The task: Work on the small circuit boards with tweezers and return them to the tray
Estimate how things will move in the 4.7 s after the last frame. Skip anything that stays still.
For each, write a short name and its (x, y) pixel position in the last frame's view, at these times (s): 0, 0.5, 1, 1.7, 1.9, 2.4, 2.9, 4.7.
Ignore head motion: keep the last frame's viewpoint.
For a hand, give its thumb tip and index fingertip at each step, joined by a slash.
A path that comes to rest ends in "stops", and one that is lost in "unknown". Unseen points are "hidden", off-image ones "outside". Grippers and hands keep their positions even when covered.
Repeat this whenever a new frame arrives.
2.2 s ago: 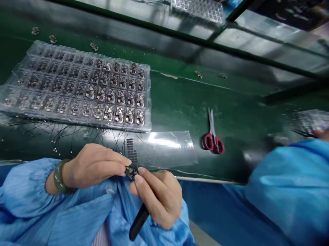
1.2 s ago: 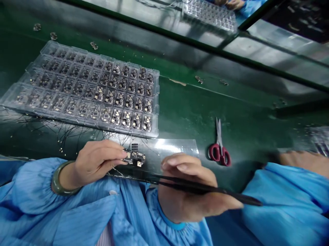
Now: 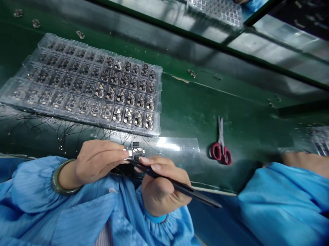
black tweezers: (176, 184) (175, 182) (171, 194) (147, 158) (150, 156) (147, 153) (147, 151) (155, 158)
small circuit board: (134, 154) (134, 156) (133, 151) (133, 142) (135, 141) (132, 136) (133, 136) (140, 143)
left hand: (125, 156)/(128, 155) (124, 157)/(127, 156) (125, 155)/(126, 154) (124, 152)/(126, 149) (121, 147)/(123, 150) (122, 141)/(123, 135) (121, 144)/(123, 137) (130, 151)/(133, 141)
right hand: (162, 186)/(155, 168) (170, 182)/(160, 169) (141, 182)/(139, 164) (132, 148)/(129, 147) (133, 143)/(130, 147) (126, 147)/(128, 144) (125, 147)/(129, 146) (140, 149)/(135, 153)

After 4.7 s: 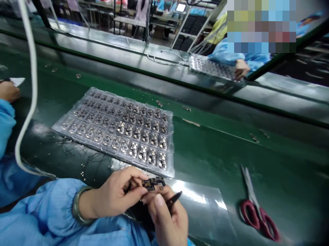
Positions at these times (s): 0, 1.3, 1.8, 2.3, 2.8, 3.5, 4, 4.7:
black tweezers: (169, 204) hidden hidden hidden (169, 195) stops
small circuit board: (153, 183) (119, 96) (120, 95) (121, 95) (122, 94) (121, 94) (124, 93) (127, 88)
left hand: (143, 190)/(146, 179) (116, 96)/(119, 97) (119, 96)/(124, 94) (129, 105)/(131, 103) (122, 92)/(120, 92) (119, 94)/(121, 88) (122, 92)/(124, 92) (123, 90)/(127, 89)

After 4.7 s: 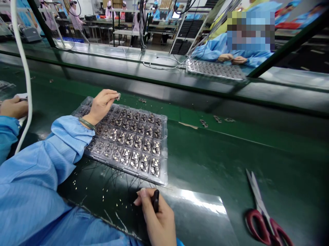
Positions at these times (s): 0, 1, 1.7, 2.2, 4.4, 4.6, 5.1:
black tweezers: (155, 202) (155, 202) (155, 202) (154, 203) (188, 190) (199, 194) (216, 200)
small circuit board: (118, 96) (115, 109) (117, 111) (117, 111) (117, 103) (121, 105) (131, 115)
clear plastic compartment tray: (118, 132) (118, 132) (118, 132) (118, 132) (113, 127) (122, 131) (130, 136)
left hand: (114, 98)/(118, 97) (107, 109)/(116, 106) (113, 135)/(116, 129) (102, 146)/(108, 139) (61, 118)/(64, 117) (70, 120)/(73, 121) (82, 132)/(82, 128)
right hand: (142, 188)/(138, 202) (142, 188)/(138, 203) (142, 187)/(137, 202) (142, 187)/(138, 202) (171, 173)/(175, 166) (178, 177)/(183, 171) (193, 182)/(198, 178)

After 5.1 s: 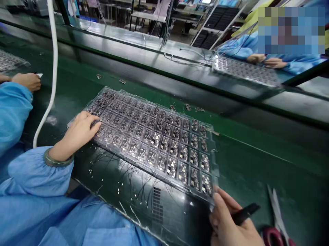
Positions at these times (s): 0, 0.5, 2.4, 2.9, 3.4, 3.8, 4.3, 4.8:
black tweezers: (241, 216) (260, 233) (244, 231) (241, 229) (238, 228) (244, 239) (191, 229) (191, 238)
small circuit board: hidden hidden hidden hidden (108, 91) (132, 136) (161, 202) (161, 208)
left hand: (99, 123)/(98, 119) (104, 95)/(103, 95) (107, 95)/(106, 90) unknown
right hand: (216, 193)/(218, 188) (240, 206)/(241, 197) (228, 205)/(221, 196) unknown

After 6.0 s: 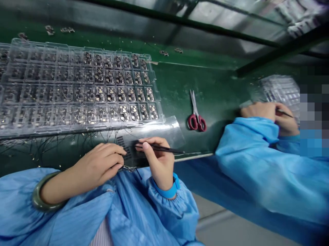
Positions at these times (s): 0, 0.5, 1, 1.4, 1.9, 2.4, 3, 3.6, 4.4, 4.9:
black tweezers: (159, 148) (151, 145) (151, 144) (152, 145) (156, 144) (151, 145) (159, 150) (151, 146) (154, 168) (174, 154)
small circuit board: (127, 168) (124, 169) (126, 169) (126, 170) (126, 170) (127, 168) (128, 162) (123, 153) (124, 155) (124, 150)
left hand: (120, 164)/(122, 168) (120, 165)/(120, 170) (119, 164)/(119, 170) (118, 163)/(119, 169) (119, 163)/(119, 168) (118, 162)/(119, 166) (118, 156)/(119, 161) (117, 148)/(119, 154) (117, 150)/(118, 156) (114, 146)/(115, 151)
right hand: (144, 142)/(146, 142) (137, 140)/(138, 139) (137, 140)/(138, 140) (137, 141)/(137, 140) (144, 139)/(145, 135) (136, 142)/(137, 135) (152, 143)/(152, 139) (137, 141)/(138, 136) (130, 160)/(130, 154) (188, 154)/(162, 142)

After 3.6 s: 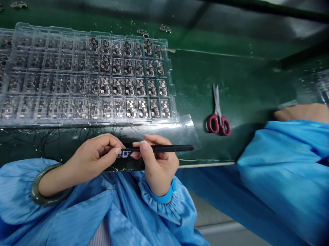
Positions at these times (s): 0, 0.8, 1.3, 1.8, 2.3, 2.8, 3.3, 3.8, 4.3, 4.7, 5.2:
black tweezers: (158, 148) (161, 177) (188, 162) (161, 148) (159, 150) (160, 168) (161, 156) (159, 158) (159, 153) (159, 154) (159, 160)
right hand: (142, 141)/(145, 136) (133, 163)/(133, 157) (208, 165)/(174, 145) (145, 140)/(148, 137) (139, 143)/(145, 138) (132, 157)/(139, 152) (140, 147)/(146, 144) (135, 150)/(141, 147) (143, 145)/(148, 144) (140, 145)/(144, 144) (137, 149)/(143, 147)

